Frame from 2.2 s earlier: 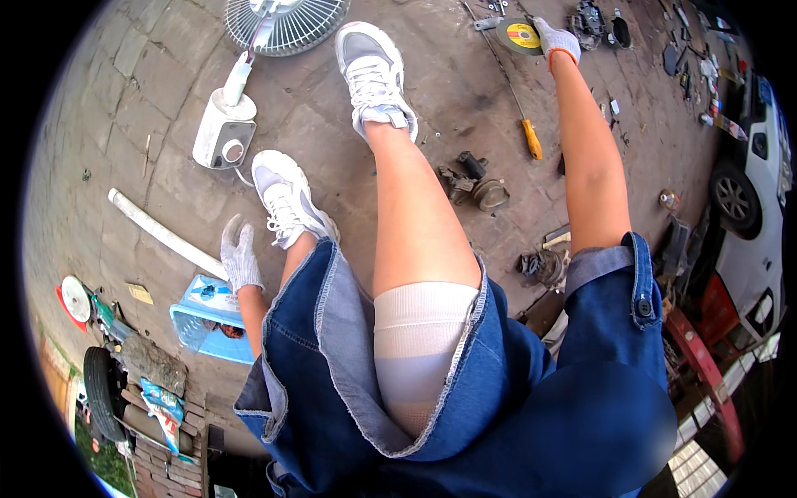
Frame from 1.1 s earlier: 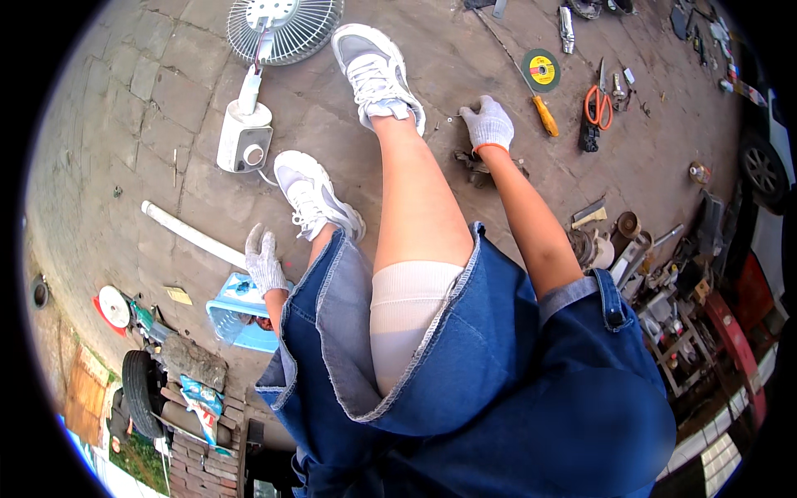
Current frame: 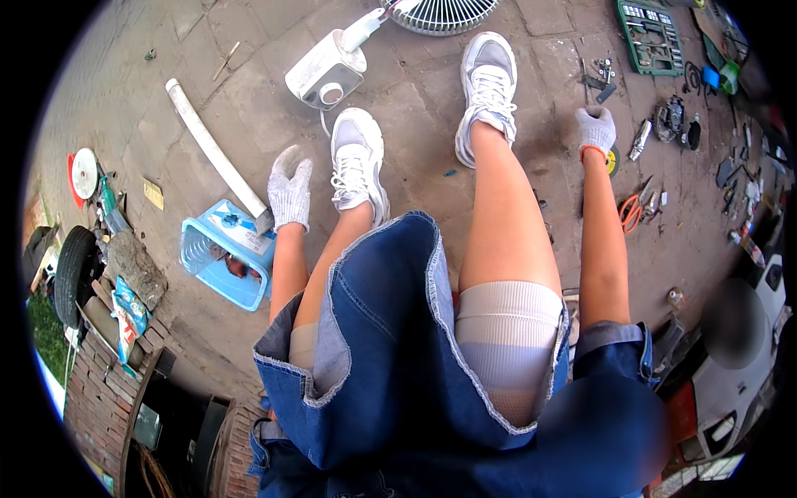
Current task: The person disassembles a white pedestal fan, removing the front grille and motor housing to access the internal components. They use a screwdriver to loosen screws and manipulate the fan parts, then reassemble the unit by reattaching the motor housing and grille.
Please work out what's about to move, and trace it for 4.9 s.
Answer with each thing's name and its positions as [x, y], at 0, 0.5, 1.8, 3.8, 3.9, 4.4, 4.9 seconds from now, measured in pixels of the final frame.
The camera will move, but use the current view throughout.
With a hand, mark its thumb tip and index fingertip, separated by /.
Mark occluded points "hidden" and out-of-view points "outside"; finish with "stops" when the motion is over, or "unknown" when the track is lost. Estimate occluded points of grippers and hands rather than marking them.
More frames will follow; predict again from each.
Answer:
white fan motor housing with knob: [327, 70] [326, 68] [172, 369] [244, 406] [241, 403] [157, 209] [148, 161]
round white fan grille: [441, 11] outside [249, 435] [248, 446] [248, 446] [280, 402] [285, 413]
left hand: [306, 163]/[294, 149] [363, 43]/[354, 32] [187, 387]/[159, 376] [295, 495]/[191, 470] [291, 493]/[189, 467] [247, 362]/[244, 318] [289, 363]/[266, 352]
right hand: [581, 109]/[588, 111] [447, 2]/outside [213, 407]/[197, 386] [218, 408]/[188, 386] [217, 408]/[187, 386] [175, 290]/[168, 273] [161, 245]/[166, 221]

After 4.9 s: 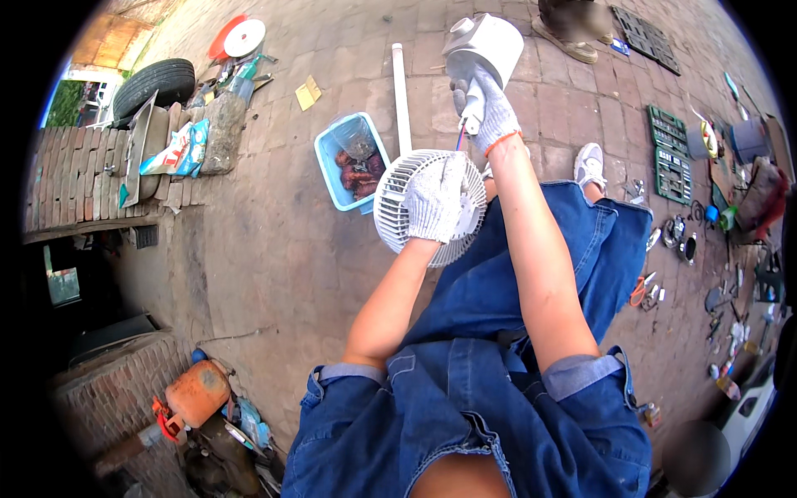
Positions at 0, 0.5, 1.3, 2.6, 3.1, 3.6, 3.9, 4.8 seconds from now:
white fan motor housing with knob: [483, 52] [477, 51] [454, 51] [383, 189] [390, 201] [377, 192] [377, 197] [371, 208]
round white fan grille: [428, 208] [393, 209] [414, 192] [423, 228] [420, 231] [416, 219] [420, 224] [416, 233]
left hand: [459, 183]/[460, 160] [443, 202]/[444, 185] [425, 181]/[435, 182] [406, 223]/[343, 201] [406, 227]/[346, 205] [402, 220]/[345, 198] [397, 220]/[344, 199] [400, 226]/[338, 204]
right hand: [477, 72]/[467, 73] [474, 74]/[448, 79] [437, 87]/[429, 85] [398, 195]/[393, 171] [425, 161]/[425, 156] [393, 172]/[382, 164] [384, 186]/[376, 175] [377, 205]/[373, 197]

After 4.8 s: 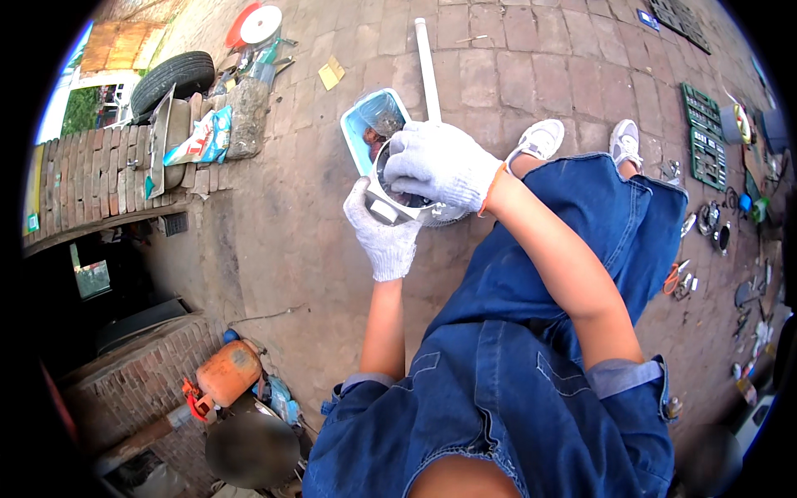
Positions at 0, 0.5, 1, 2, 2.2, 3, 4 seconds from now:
white fan motor housing with knob: [398, 187] [369, 180] [382, 197] [374, 227] [374, 225] [336, 164] [397, 96]
round white fan grille: [446, 212] [442, 203] [451, 183] [438, 220] [441, 218] [463, 199] [478, 172]
left hand: [429, 205]/[363, 184] [352, 193]/[368, 180] [387, 192]/[409, 184] [375, 208]/[376, 215] [373, 204]/[374, 212] [353, 158]/[378, 156] [387, 147]/[369, 136]
right hand: [403, 183]/[399, 175] [430, 169]/[436, 165] [406, 204]/[413, 205] [402, 265]/[403, 261] [398, 262]/[400, 258] [389, 197]/[394, 200] [398, 146]/[407, 149]

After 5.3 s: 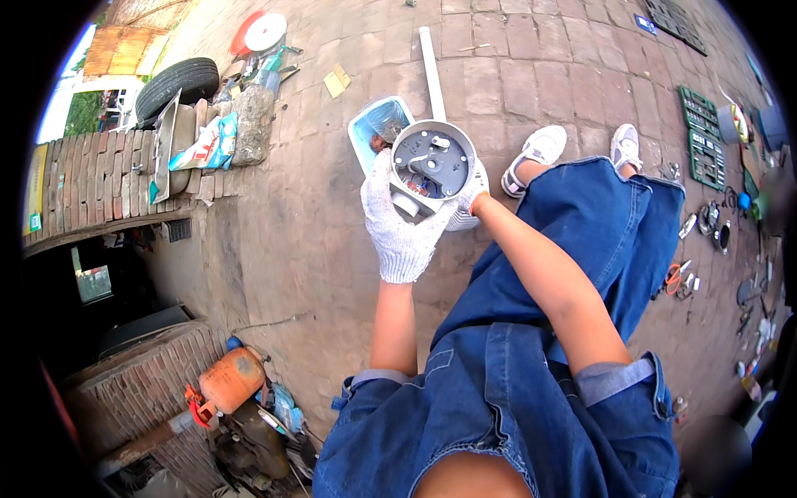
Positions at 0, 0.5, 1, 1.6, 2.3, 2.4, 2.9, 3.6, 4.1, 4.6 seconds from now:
white fan motor housing with knob: [431, 167] [442, 164] [432, 156] [457, 118] [512, 29] [536, 8] [633, 69] [650, 89] [635, 82] [615, 88]
round white fan grille: [463, 214] [471, 220] [472, 196] [494, 194] [498, 164] [498, 140] [579, 106] [617, 166] [599, 148] [593, 143]
left hand: [452, 203]/[384, 159] [463, 198]/[403, 156] [457, 187]/[405, 143] [442, 172]/[425, 153] [512, 92]/[505, 92] [533, 77]/[522, 80] [608, 105]/[601, 103] [636, 124]/[630, 134] [616, 117]/[612, 119] [620, 125]/[614, 132]
right hand: [425, 175]/[418, 150] [435, 167]/[423, 151] [427, 173]/[421, 159] [434, 149]/[440, 144] [495, 47]/[499, 59] [519, 33]/[522, 44] [618, 73]/[616, 81] [643, 96]/[639, 103] [632, 96]/[629, 102] [611, 101]/[613, 108]

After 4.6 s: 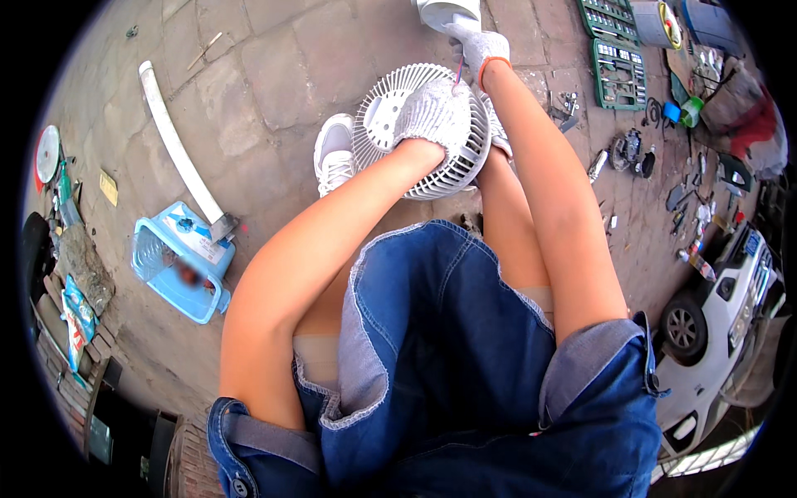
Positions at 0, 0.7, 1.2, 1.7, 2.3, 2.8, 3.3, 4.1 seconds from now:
white fan motor housing with knob: [448, 11] [451, 19] [335, 95] [335, 95] [335, 95] [335, 95] [328, 88] [323, 121]
round white fan grille: [420, 132] [388, 138] [295, 93] [278, 202] [260, 205] stops
left hand: [464, 93]/[455, 99] [425, 65]/[418, 64] [306, 82]/[298, 82] [266, 176]/[255, 164] [153, 389]/[140, 372] [156, 325]/[147, 308] [343, 138]/[317, 126] unknown
right hand: [446, 30]/[452, 38] [451, 20]/[444, 33] [559, 124]/[551, 116] [605, 278]/[598, 263] [441, 227]/[425, 236] [485, 186]/[473, 178] [363, 54]/[375, 45] [354, 155]/[347, 54]

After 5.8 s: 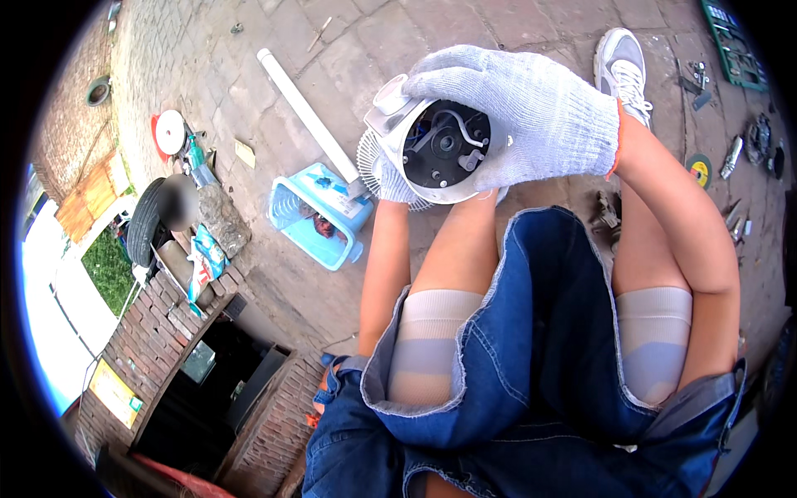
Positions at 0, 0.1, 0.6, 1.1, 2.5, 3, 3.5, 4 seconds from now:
white fan motor housing with knob: [432, 141] [431, 144] [447, 140] [463, 90] [506, 90] [520, 53] [491, 51] [448, 75]
right hand: [479, 155]/[420, 90] [477, 170]/[414, 97] [466, 113]/[439, 80] [491, 50]/[512, 43] [515, 58]/[509, 66] [550, 29]/[530, 14] [492, 98]/[503, 103] [489, 95]/[483, 103]

